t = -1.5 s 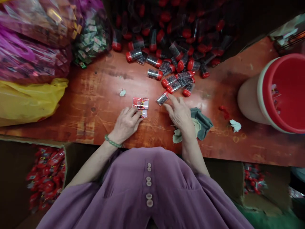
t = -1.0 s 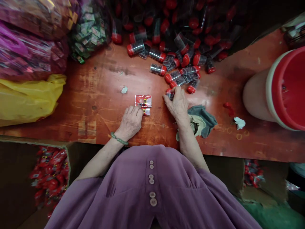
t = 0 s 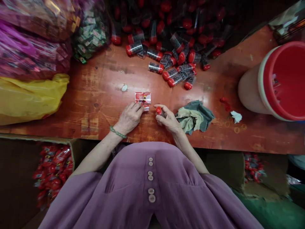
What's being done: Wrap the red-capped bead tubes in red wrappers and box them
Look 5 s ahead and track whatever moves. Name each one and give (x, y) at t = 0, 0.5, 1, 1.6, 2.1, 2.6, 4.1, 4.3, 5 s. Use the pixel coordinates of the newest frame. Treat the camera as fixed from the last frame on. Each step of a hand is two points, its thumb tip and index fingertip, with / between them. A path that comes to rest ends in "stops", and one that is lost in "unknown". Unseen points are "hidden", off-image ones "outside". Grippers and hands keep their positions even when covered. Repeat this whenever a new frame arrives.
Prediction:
red-capped bead tube: (160, 111) (156, 114) (157, 114) (153, 120) (153, 118) (149, 112) (150, 105) stops
red wrapper: (145, 107) (144, 112) (146, 114) (148, 119) (148, 119) (136, 107) (138, 100) stops
left hand: (143, 111)/(144, 110) (142, 113)/(143, 113) (144, 116)/(144, 115) (144, 121)/(147, 118) (143, 121)/(150, 115) (142, 108)/(145, 111) (150, 100)/(150, 100) (151, 100)/(150, 100) (148, 102)/(149, 102)
right hand: (154, 116)/(154, 107) (154, 117)/(154, 107) (158, 115)/(153, 108) (154, 119)/(148, 116) (152, 120)/(148, 114) (148, 118)/(146, 108) (147, 111)/(150, 108) (147, 111)/(150, 109) (148, 112)/(149, 110)

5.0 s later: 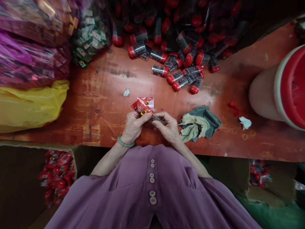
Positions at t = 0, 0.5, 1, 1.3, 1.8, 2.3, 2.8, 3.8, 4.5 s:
red-capped bead tube: (152, 116) (151, 116) (149, 113) (148, 113) (149, 113) (148, 112) (146, 114) (146, 109) (145, 110)
red wrapper: (142, 107) (141, 105) (141, 102) (140, 102) (139, 102) (140, 101) (145, 104) (140, 100) (138, 103)
left hand: (151, 112)/(152, 111) (150, 110)/(150, 112) (149, 110)/(152, 113) (145, 108)/(145, 106) (145, 106)/(145, 106) (147, 107)/(149, 108) (152, 112)/(154, 111) (142, 105)/(145, 105) (145, 109)/(146, 109)
right hand: (151, 122)/(152, 118) (153, 120)/(150, 115) (152, 117)/(149, 115) (150, 117)/(148, 114) (149, 118)/(147, 113) (148, 115)/(147, 113) (144, 119)/(145, 116) (145, 114)/(145, 110) (146, 117)/(145, 113)

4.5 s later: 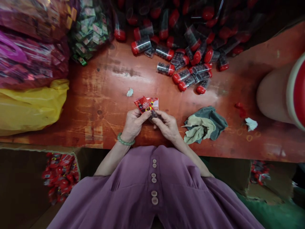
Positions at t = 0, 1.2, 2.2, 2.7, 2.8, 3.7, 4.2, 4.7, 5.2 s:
red-capped bead tube: (151, 112) (149, 108) (147, 109) (137, 120) (117, 132) hidden hidden hidden hidden
red wrapper: (143, 105) (147, 104) (147, 108) (136, 119) (117, 132) hidden hidden hidden hidden
red-capped bead tube: (186, 83) (186, 83) (186, 83) (186, 83) (186, 83) (186, 83) (186, 83) (187, 83) (175, 96)
left hand: (151, 112)/(152, 111) (150, 110)/(152, 116) (152, 112)/(155, 113) (143, 123)/(144, 120) (124, 138)/(124, 131) (201, 124)/(199, 122) (204, 121)/(195, 118) (149, 112)/(156, 106) (148, 109)/(150, 110)
right hand: (152, 119)/(150, 115) (152, 115)/(156, 112) (152, 123)/(153, 115) (149, 130)/(148, 119) (154, 129)/(152, 120) (204, 124)/(201, 118) (206, 122)/(208, 125) (195, 87)/(186, 79) (174, 101)/(171, 94)

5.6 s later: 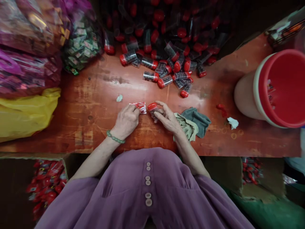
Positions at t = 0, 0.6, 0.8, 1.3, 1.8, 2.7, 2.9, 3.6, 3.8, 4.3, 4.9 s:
red-capped bead tube: (155, 109) (159, 116) (159, 118) (157, 125) (154, 125) (138, 121) (139, 119) (137, 118) (137, 117) (134, 116) (133, 118)
red wrapper: (138, 107) (139, 107) (141, 112) (145, 121) (145, 124) (126, 113) (122, 111) (121, 109) (122, 108) (119, 107) (118, 110)
left hand: (138, 111)/(138, 114) (141, 111)/(140, 112) (142, 116)/(142, 115) (143, 124)/(147, 122) (145, 129)/(148, 125) (133, 116)/(138, 118) (131, 114)/(135, 116) (130, 114)/(131, 114) (130, 113)/(131, 112) (127, 110)/(130, 109) (125, 113)/(129, 115)
right hand: (154, 113)/(154, 102) (160, 111)/(155, 108) (160, 113)/(154, 110) (155, 120)/(147, 117) (152, 121)/(147, 121) (141, 120)/(135, 114) (140, 124)/(137, 113) (138, 127)/(134, 113) (137, 124)/(134, 109) (135, 124)/(130, 109) (136, 126)/(129, 111)

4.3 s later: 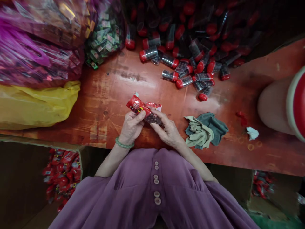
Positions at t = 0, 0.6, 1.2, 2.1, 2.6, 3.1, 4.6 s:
left hand: (147, 111)/(149, 109) (145, 114)/(146, 115) (148, 117)/(147, 115) (144, 111)/(144, 112) (146, 110)/(147, 111) (150, 113)/(151, 116) (101, 142)/(98, 132)
right hand: (152, 125)/(149, 110) (152, 127)/(148, 111) (150, 126)/(147, 114) (149, 120)/(146, 110) (148, 119)/(147, 109) (147, 120)/(151, 118) (158, 114)/(153, 112)

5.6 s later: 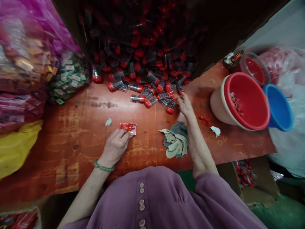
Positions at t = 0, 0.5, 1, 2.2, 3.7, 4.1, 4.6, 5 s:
red wrapper: (128, 128) (129, 126) (127, 127) (131, 149) (136, 162) (136, 164) (135, 165) (131, 156)
red-capped bead tube: hidden (157, 105) (157, 110) (143, 148) (147, 159) (147, 160) (144, 160) (142, 152)
red-capped bead tube: (151, 101) (135, 112) stops
red-capped bead tube: (171, 106) (153, 119) stops
red-capped bead tube: (165, 96) (148, 102) (142, 102) stops
left hand: (131, 135)/(129, 137) (132, 135)/(132, 133) (128, 133)/(129, 134) (133, 150)/(132, 150) (140, 163)/(139, 163) (139, 163)/(139, 164) (141, 165)/(138, 168) (132, 157)/(136, 155)

